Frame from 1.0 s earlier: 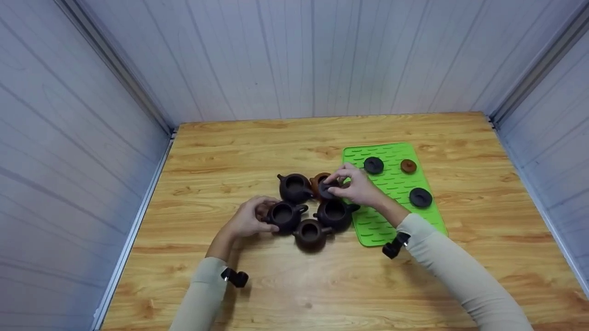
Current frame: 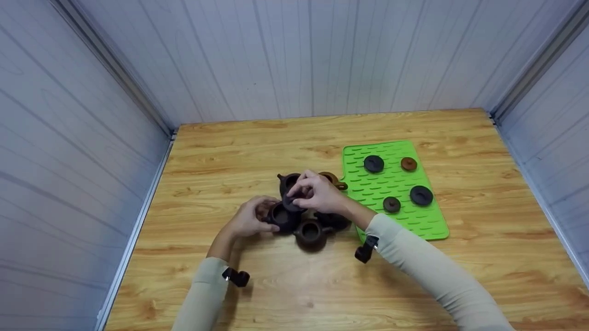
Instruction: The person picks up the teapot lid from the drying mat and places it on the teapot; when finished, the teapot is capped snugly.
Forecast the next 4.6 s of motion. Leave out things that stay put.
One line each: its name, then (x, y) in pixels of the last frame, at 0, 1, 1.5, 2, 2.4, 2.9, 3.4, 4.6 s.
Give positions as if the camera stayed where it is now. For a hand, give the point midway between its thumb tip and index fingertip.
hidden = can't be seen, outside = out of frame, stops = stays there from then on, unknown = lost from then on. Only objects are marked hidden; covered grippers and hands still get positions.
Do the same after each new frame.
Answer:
dark round teapot lid: (292, 202) (282, 212) stops
left hand: (277, 213) (276, 213) (276, 213) (276, 214) (276, 213) (276, 213) (269, 196) (288, 183)
right hand: (288, 198) (277, 207) (277, 210) (278, 210) (278, 211) (282, 210) (288, 212) (322, 194)

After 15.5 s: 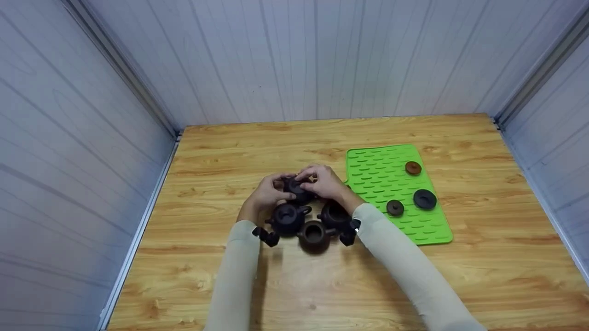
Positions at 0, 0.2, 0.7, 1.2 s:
right hand: (295, 181) (295, 180) (302, 176) (313, 175)

